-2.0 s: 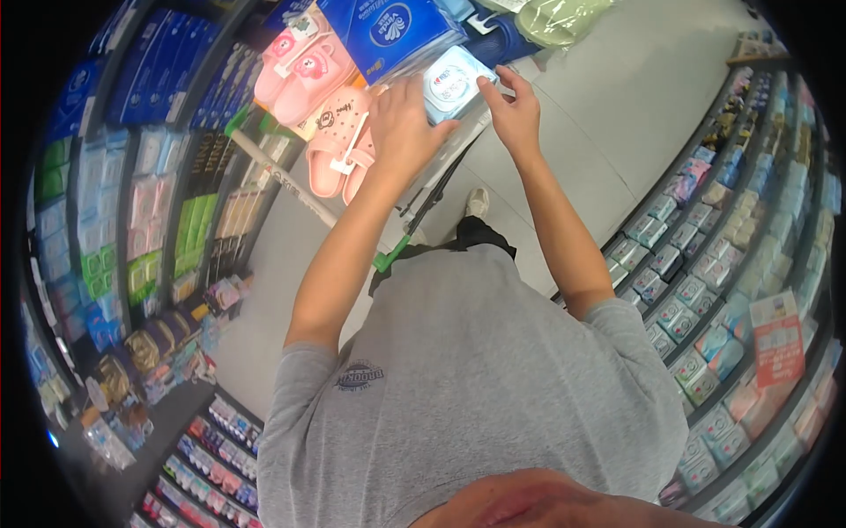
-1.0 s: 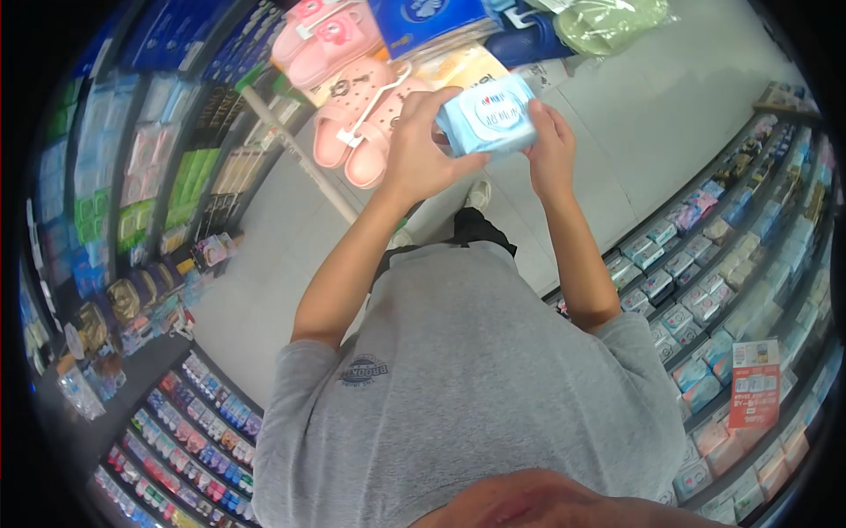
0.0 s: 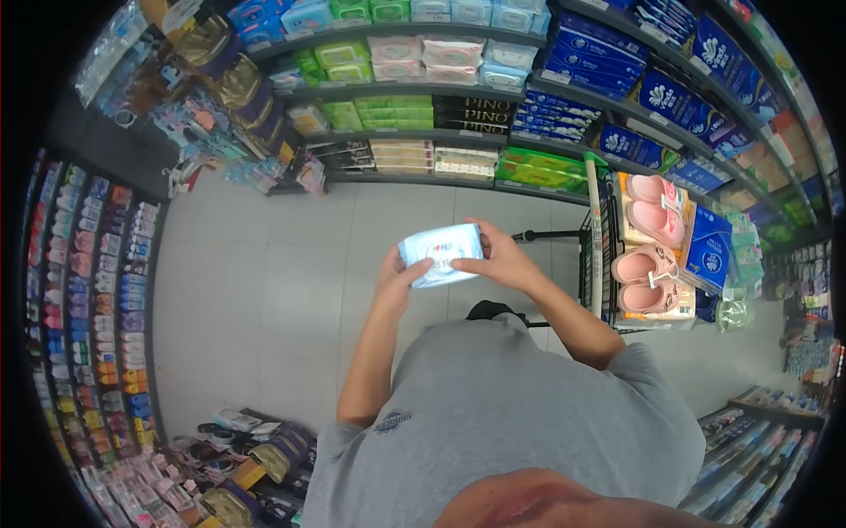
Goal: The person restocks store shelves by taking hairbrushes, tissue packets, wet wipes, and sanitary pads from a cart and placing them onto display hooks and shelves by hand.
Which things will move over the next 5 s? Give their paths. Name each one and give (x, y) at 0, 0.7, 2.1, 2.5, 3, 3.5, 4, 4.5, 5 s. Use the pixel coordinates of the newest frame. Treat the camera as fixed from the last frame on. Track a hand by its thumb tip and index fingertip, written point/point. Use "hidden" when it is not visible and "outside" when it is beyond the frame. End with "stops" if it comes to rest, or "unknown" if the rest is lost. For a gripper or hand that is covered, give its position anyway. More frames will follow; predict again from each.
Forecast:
light blue wet wipes pack: (442, 253) (462, 118) outside stops
left hand: (430, 260)/(417, 238) (450, 124)/(444, 100) outside outside outside (369, 188)/(367, 190) (396, 168)/(390, 171) (458, 233)/(455, 231) (514, 330)/(513, 326)
right hand: (457, 263)/(466, 222) (478, 125)/(478, 99) outside outside outside (482, 273)/(489, 282) (470, 248)/(472, 255) (473, 402)/(472, 401) (403, 451)/(398, 450)

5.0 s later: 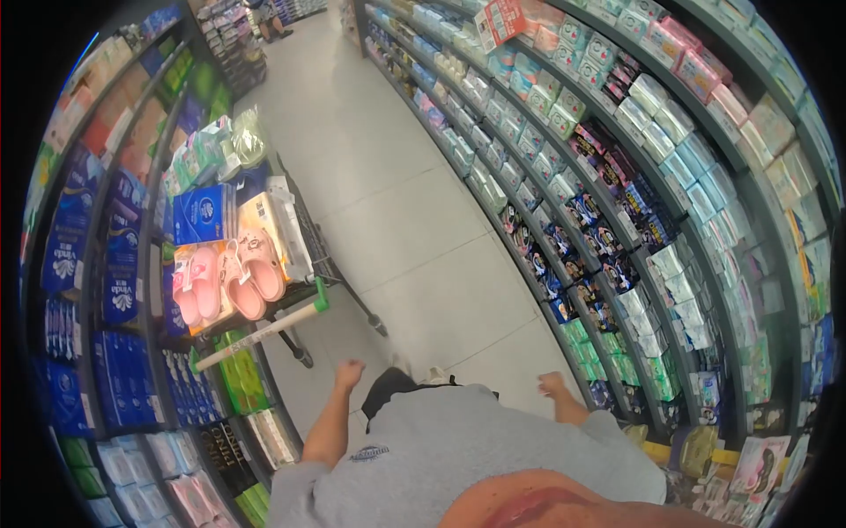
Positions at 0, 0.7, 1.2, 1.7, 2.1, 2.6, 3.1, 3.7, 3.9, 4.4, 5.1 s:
green sanitary pad pack: (211, 148) (211, 148) (211, 148) (211, 148) (201, 160) (200, 152) (214, 124) (284, 94) (292, 88) (336, 71) (398, 56)
left hand: (363, 364)/(362, 365) (301, 181)/(302, 181) (245, 179)/(246, 180) (206, 162)/(209, 171) (199, 167)/(202, 170) (202, 156)/(202, 159) (210, 133)/(206, 138) (265, 99)/(262, 102) (271, 93)/(270, 96) (311, 73)/(313, 74) (377, 47)/(383, 49)
right hand: (535, 380)/(537, 383) (473, 236)/(475, 239) (338, 154)/(341, 152) (218, 126)/(215, 120) (203, 140)/(195, 134) (203, 133)/(195, 127) (228, 102)/(224, 94) (285, 77)/(292, 71) (292, 74)/(300, 69) (338, 56)/(351, 50) (406, 46)/(420, 44)

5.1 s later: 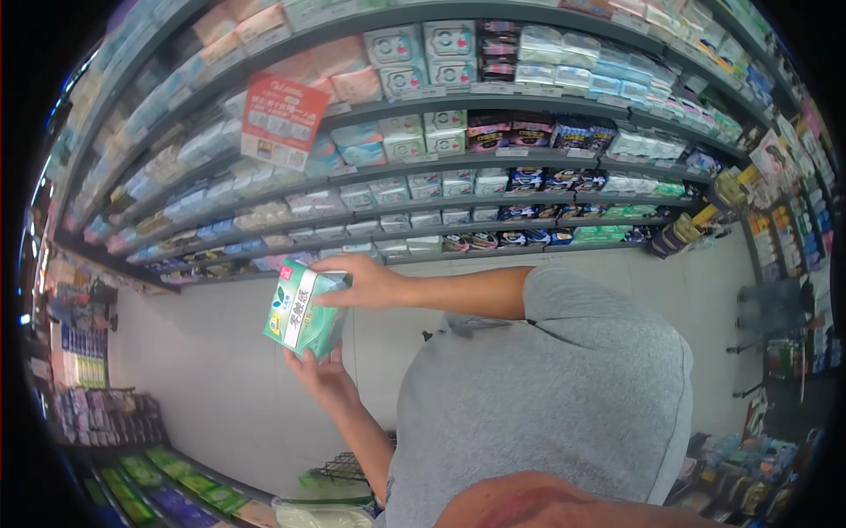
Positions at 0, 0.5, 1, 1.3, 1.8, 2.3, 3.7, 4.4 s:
green sanitary pad pack: (307, 312) (446, 241) (557, 253) (661, 257) (756, 238) (771, 171) (742, 121) (744, 120)
left hand: (304, 352)/(289, 333) (416, 273)/(407, 247) (547, 264)/(535, 241) (660, 263)/(652, 243) (754, 240)/(753, 219) (764, 175)/(761, 157) (738, 121)/(728, 110) (739, 123)/(732, 114)
right hand: (323, 304)/(314, 272) (472, 238)/(472, 229) (582, 260)/(581, 242) (680, 264)/(674, 252) (759, 249)/(758, 241) (774, 183)/(778, 176) (750, 132)/(759, 125) (748, 143)/(755, 130)

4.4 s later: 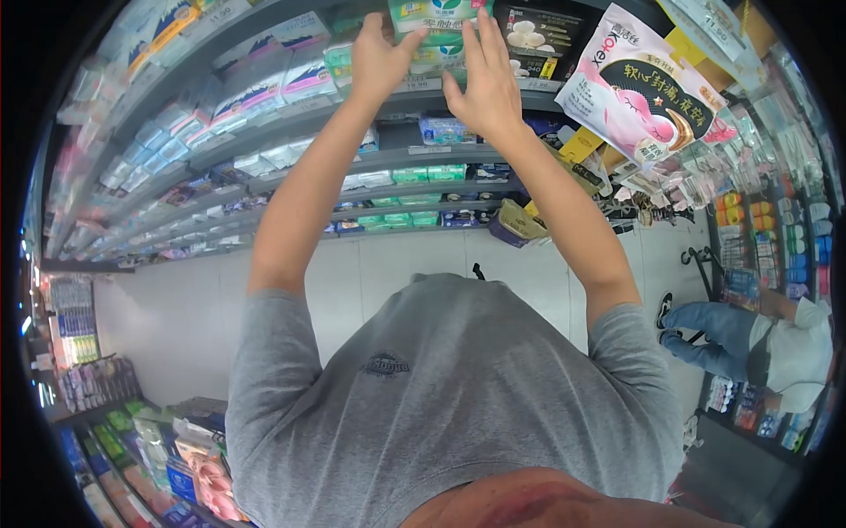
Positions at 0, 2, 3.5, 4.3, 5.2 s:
green sanitary pad pack: hidden hidden (160, 483) (149, 481) (126, 350)
left hand: (426, 31)/(395, 23) (338, 455)/(344, 457) (162, 479)/(165, 495) (154, 480)/(155, 491) (120, 360)/(124, 351)
right hand: (447, 74)/(465, 24) (280, 319)/(283, 320) (154, 470)/(150, 478) (144, 475)/(142, 475) (121, 352)/(128, 337)

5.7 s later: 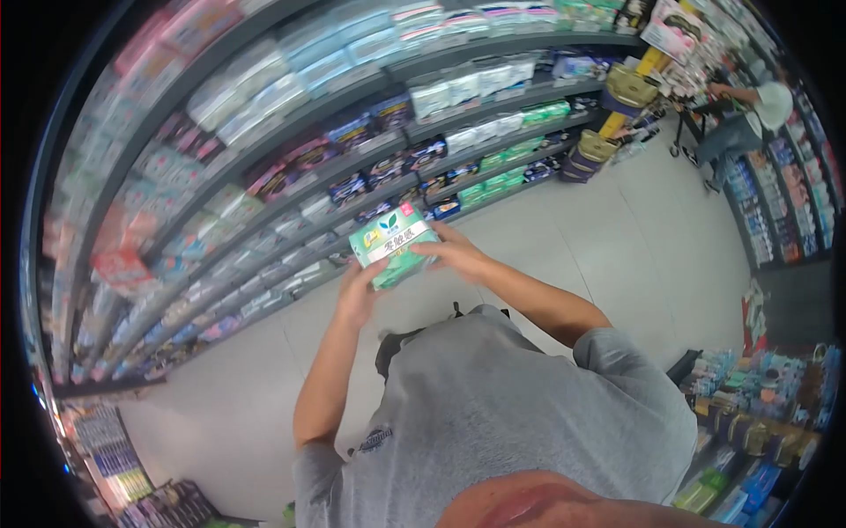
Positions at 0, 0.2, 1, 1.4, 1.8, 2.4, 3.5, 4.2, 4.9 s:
green sanitary pad pack: (394, 246) (446, 189) (599, 1) outside outside outside outside outside hidden
left hand: (382, 259)/(383, 249) (435, 201)/(426, 188) (591, 18)/outside (574, 4)/outside outside outside outside (554, 127)/(542, 116) (465, 351)/(458, 356)
right hand: (414, 246)/(418, 228) (469, 199)/(468, 181) (613, 23)/(621, 2) (590, 8)/outside outside outside (600, 10)/outside (588, 169)/(585, 163) (470, 181)/(476, 179)

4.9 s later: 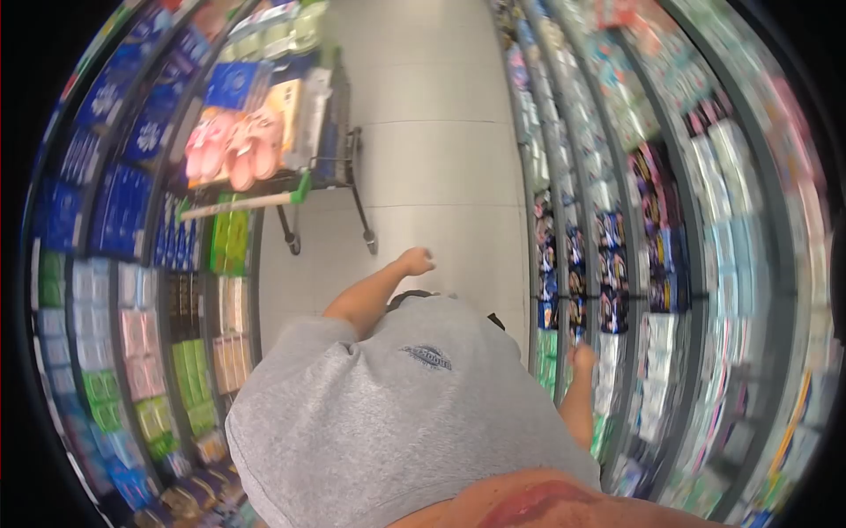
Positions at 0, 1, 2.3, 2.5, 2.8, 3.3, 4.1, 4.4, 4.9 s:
white and blue cotton sanitary pad pack: hidden (281, 10) (275, 14) (277, 10) outside outside (640, 268) (664, 387) (709, 452)
left hand: (431, 268)/(427, 259) (372, 145)/(361, 142) (265, 21)/(260, 26) (267, 19)/(261, 25) outside/(276, 1) outside (623, 243)/(637, 238) (647, 361)/(682, 354) (692, 442)/(720, 427)
right hand: (571, 344)/(570, 350) (514, 142)/(516, 147) (285, 18)/(286, 0) (286, 12)/outside outside outside (631, 276)/(628, 279) (655, 399)/(645, 394) (704, 460)/(694, 465)

